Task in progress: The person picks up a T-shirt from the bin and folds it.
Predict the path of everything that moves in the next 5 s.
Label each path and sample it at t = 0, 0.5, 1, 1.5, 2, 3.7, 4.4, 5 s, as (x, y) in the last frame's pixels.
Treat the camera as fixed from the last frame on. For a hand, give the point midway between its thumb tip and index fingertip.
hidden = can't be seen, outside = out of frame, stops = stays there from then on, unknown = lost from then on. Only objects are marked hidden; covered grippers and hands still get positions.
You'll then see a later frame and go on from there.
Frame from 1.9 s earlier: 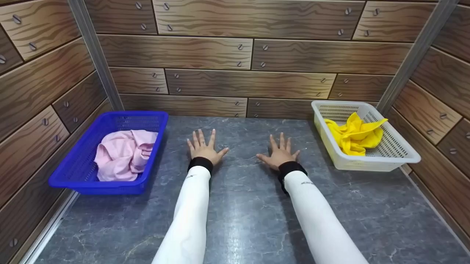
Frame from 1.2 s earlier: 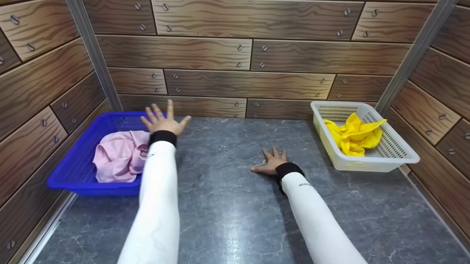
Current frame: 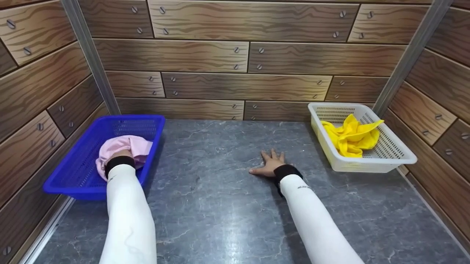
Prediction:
pink T-shirt: (123, 145) (124, 133) (135, 101) (195, 105) (234, 141) (245, 169) (232, 170) (243, 159)

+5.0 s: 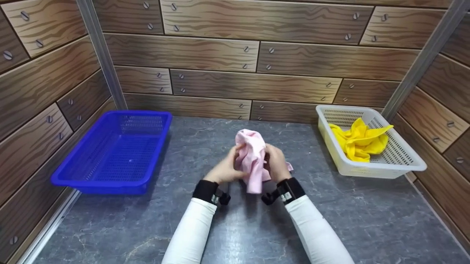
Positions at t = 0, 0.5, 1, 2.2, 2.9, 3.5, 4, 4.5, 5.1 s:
pink T-shirt: (253, 159) (255, 150) (258, 155) hidden (245, 156) (246, 156) (251, 165) (249, 170) (253, 179)
left hand: (251, 161) (241, 148) (192, 122) unknown

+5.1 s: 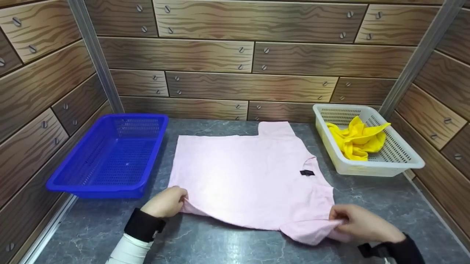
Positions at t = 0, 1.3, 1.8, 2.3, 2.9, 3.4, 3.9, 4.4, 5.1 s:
pink T-shirt: (250, 180) (248, 167) (249, 169) (250, 171) (251, 172) (251, 173) (251, 173) (250, 172) (251, 185)
left hand: (191, 203) (178, 180) (177, 184) (177, 181) (196, 183) (194, 173) (197, 153) (191, 147) (192, 158)
right hand: (335, 226) (325, 187) (328, 189) (332, 196) (311, 189) (314, 170) (309, 155) (316, 149) (315, 159)

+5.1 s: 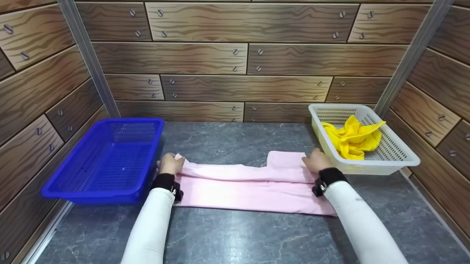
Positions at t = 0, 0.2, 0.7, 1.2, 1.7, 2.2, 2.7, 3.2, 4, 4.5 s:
pink T-shirt: (248, 186) (248, 185) (248, 174) (246, 186) (246, 186) (246, 186) (247, 185) (247, 176) (243, 171) (247, 178)
left hand: (188, 161) (188, 156) (183, 149) (184, 176) (183, 177) (181, 179) (207, 182) (208, 182) (216, 189) (235, 206)
right hand: (312, 159) (306, 163) (322, 138) (313, 187) (312, 204) (309, 212) (289, 204) (287, 186) (278, 169) (274, 163)

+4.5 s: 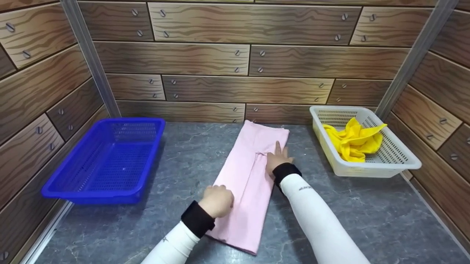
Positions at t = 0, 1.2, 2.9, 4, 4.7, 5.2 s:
pink T-shirt: (248, 180) (257, 183) (256, 189) (254, 177) stops
left hand: (236, 208) (259, 242) (249, 245) (238, 175) (238, 193) (240, 205)
right hand: (275, 164) (272, 199) (277, 246) (268, 172) (292, 204) (294, 213)

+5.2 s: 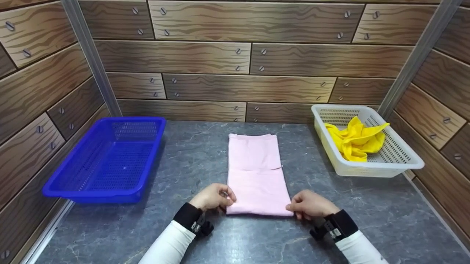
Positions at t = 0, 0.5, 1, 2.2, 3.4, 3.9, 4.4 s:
pink T-shirt: (256, 175) (257, 177) (256, 176) (258, 201) (256, 184) stops
left hand: (241, 205) (238, 211) (248, 213) (235, 216) (237, 167) (237, 169) (249, 172)
right hand: (295, 213) (295, 217) (278, 206) (299, 223) (280, 169) (286, 174) (278, 173)

